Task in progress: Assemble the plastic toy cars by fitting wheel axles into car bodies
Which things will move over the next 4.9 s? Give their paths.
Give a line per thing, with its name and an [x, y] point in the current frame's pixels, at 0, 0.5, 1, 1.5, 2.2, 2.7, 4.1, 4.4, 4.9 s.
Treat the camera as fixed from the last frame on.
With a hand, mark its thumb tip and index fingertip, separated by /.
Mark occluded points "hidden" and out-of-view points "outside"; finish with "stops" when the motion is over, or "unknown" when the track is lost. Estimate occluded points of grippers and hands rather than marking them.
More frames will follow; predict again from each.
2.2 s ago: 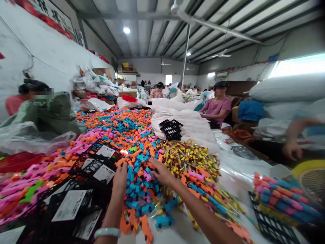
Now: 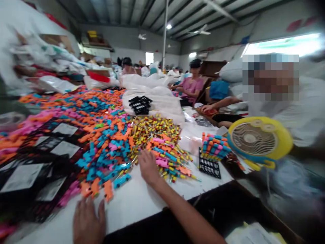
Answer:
blue toy car body: hidden hidden hidden hidden [110, 186] [111, 187] [128, 218] [150, 174] [157, 152]
blue toy car body: [122, 180] [122, 180] [122, 180] [122, 180] [122, 180] [122, 180] [122, 180] [122, 180] [115, 198]
left hand: [102, 205]/[92, 195] [103, 205]/[94, 197] [110, 205]/[97, 193] [110, 205]/[99, 193] [107, 209]/[95, 197] [97, 206]/[93, 199] [128, 214]/[131, 217] [105, 199]/[107, 195] [116, 204]/[116, 194]
right hand: [140, 162]/[137, 157] [169, 146]/[161, 142] [122, 179]/[122, 168] [135, 172]/[137, 169] [115, 189]/[117, 182] [122, 186]/[122, 189] [128, 226]/[130, 221] [152, 179]/[153, 172] [121, 185]/[118, 182]

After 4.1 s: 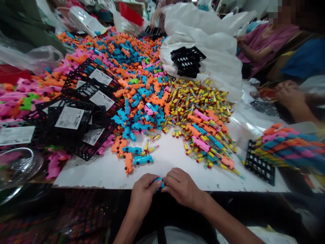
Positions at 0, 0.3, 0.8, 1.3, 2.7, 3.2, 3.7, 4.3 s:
blue toy car body: [159, 182] [185, 149] [199, 128] stops
blue toy car body: [143, 160] [143, 160] [147, 159] [145, 161] hidden [154, 166] [156, 168] [158, 172]
yellow axle piece with red tip: hidden hidden hidden hidden [166, 157] [165, 161] [167, 162] [166, 170]
left hand: [161, 181]/[162, 182] [140, 161]/[141, 155] [147, 165]/[148, 157] [145, 163]/[145, 155] unknown
right hand: [161, 191]/[162, 186] [192, 158]/[193, 150] [152, 149]/[149, 146] [157, 136]/[163, 136] [166, 162]/[162, 157] [163, 166]/[161, 160] [168, 164]/[163, 160] [169, 172]/[163, 168]

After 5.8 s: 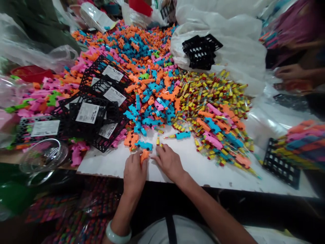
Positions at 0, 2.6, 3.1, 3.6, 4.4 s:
orange toy car body: [145, 156] hidden hidden hidden [169, 159]
right hand: [154, 157]/[157, 151] [159, 115]/[157, 115] unknown

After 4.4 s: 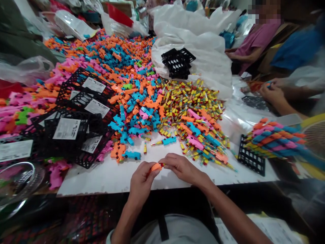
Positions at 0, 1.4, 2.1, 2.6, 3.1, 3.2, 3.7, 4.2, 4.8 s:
orange toy car body: [156, 167] [164, 142] [192, 126] [192, 125] [192, 125] [192, 125] hidden hidden hidden
blue toy car body: [132, 155] [132, 155] [132, 155] [132, 156] [144, 165] [145, 165] [153, 169] stops
yellow axle piece with red tip: [145, 148] [145, 148] [145, 148] [152, 154] [161, 160] [161, 161] [159, 166] stops
right hand: [165, 166]/[158, 164] [171, 149]/[174, 148] [196, 136]/[195, 137] [140, 160]/[141, 152] [160, 163]/[154, 157] [162, 163]/[156, 159] [160, 168]/[154, 164] [159, 168]/[153, 165] [159, 169]/[153, 167]

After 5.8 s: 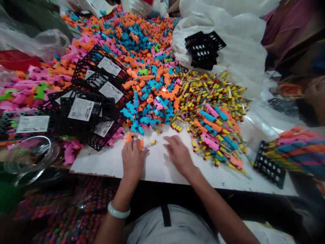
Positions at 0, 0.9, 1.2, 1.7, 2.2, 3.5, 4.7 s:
orange toy car body: [138, 144] [155, 155] [157, 157] [160, 164] hidden hidden hidden
orange toy car body: [128, 138] [128, 138] [128, 138] [128, 138] [137, 139] [145, 151] [158, 155]
yellow axle piece with red tip: [152, 144] [164, 153] [163, 156] hidden hidden hidden hidden
bunch of yellow axle pieces: hidden hidden hidden hidden hidden [171, 128] [170, 157]
left hand: [144, 148]/[138, 140] [152, 156]/[155, 154] [153, 157]/[157, 156] [156, 161]/[160, 164] [138, 141]/[135, 137] [147, 149]/[140, 144] [156, 158]/[159, 155]
right hand: [169, 143]/[167, 137] [165, 157]/[160, 155] [165, 158]/[159, 157] [161, 170]/[165, 168] [205, 129]/[203, 121] [173, 127]/[171, 128] [167, 158]/[163, 157]

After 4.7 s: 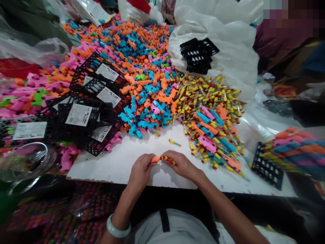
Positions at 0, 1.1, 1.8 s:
orange toy car body: [155, 159] [219, 129] hidden
blue toy car body: [144, 125] [148, 125] [154, 152]
bunch of yellow axle pieces: [168, 160] [223, 138] [171, 152]
left hand: [154, 162]/[157, 159] [145, 128]/[145, 119] [159, 153]/[157, 147]
right hand: [165, 161]/[162, 161] [216, 132]/[215, 123] [166, 153]/[163, 147]

